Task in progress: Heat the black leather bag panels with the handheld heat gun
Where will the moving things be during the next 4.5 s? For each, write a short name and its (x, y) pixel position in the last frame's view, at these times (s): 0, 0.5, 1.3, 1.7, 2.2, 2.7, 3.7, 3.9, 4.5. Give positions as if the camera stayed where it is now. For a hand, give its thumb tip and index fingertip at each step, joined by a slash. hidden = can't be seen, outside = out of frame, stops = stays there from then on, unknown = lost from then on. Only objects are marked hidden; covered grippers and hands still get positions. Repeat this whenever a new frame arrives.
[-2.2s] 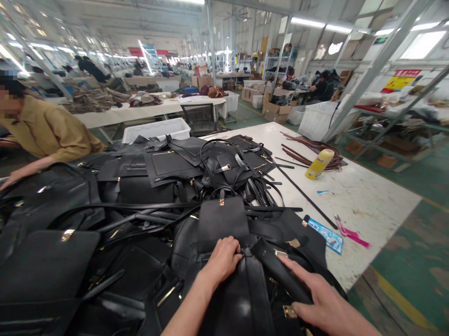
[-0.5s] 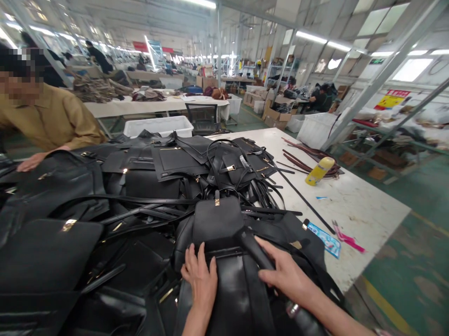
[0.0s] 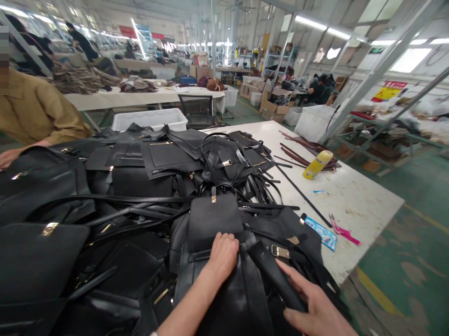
black heat gun nozzle with hose: (274, 274) (286, 277) (261, 243) (244, 231) (222, 257) (225, 248) (214, 255) (216, 271) (226, 300)
black leather bag panel with flap: (217, 271) (223, 271) (218, 266) (224, 267) (219, 279) (220, 276) (221, 282) (221, 291) (234, 266)
left hand: (236, 247)/(239, 253) (243, 247)/(243, 252) (196, 253)/(187, 243) (189, 260)/(183, 248) (193, 266)/(190, 252) (190, 259)/(192, 254) (194, 267)/(192, 252) (195, 271)/(199, 262) (197, 274)/(199, 263)
right hand: (293, 317)/(274, 261) (303, 314)/(287, 264) (282, 257)/(252, 235) (266, 249)/(238, 222) (235, 275)/(210, 246) (238, 269)/(220, 232) (223, 286)/(209, 236) (234, 309)/(215, 251) outside/(221, 281)

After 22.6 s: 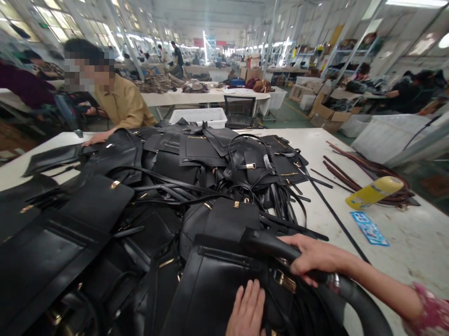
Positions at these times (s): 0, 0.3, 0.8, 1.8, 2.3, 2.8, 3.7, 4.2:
black heat gun nozzle with hose: (274, 246) (271, 263) (271, 258) (245, 284) (226, 267) (227, 284) (208, 264) (250, 318)
black leather bag panel with flap: (223, 271) (222, 274) (222, 278) (232, 287) (224, 289) (225, 294) (226, 292) (219, 299)
left hand: (250, 321)/(263, 293) (250, 333)/(265, 294) (247, 329)/(254, 297) (201, 277)/(201, 268) (200, 280)/(204, 272) (199, 282)/(204, 268) (196, 270)/(197, 244) outside
right hand: (298, 279)/(268, 250) (299, 290)/(268, 263) (294, 288)/(267, 254) (257, 314)/(237, 269) (236, 299)/(227, 278) (235, 319)/(220, 285) (210, 297)/(203, 256) outside/(249, 296)

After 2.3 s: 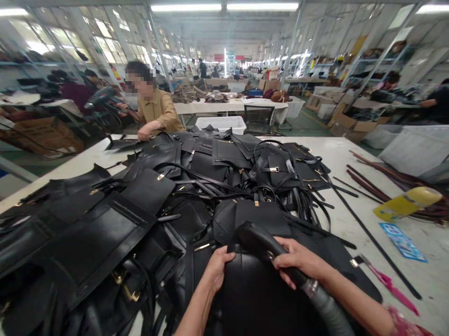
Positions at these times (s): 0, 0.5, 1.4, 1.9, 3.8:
black heat gun nozzle with hose: (265, 244) (267, 257) (251, 239) (290, 283) (315, 288)
black leather bag panel with flap: (254, 273) (255, 277) (255, 276) (249, 281) (237, 264)
left hand: (239, 256)/(240, 251) (238, 257)/(240, 248) (237, 246)/(233, 228) (200, 320)/(202, 310) (239, 317)/(221, 289)
right hand: (277, 267)/(266, 253) (277, 282)/(259, 258) (257, 262)/(245, 233) (314, 327)/(286, 269) outside/(310, 276)

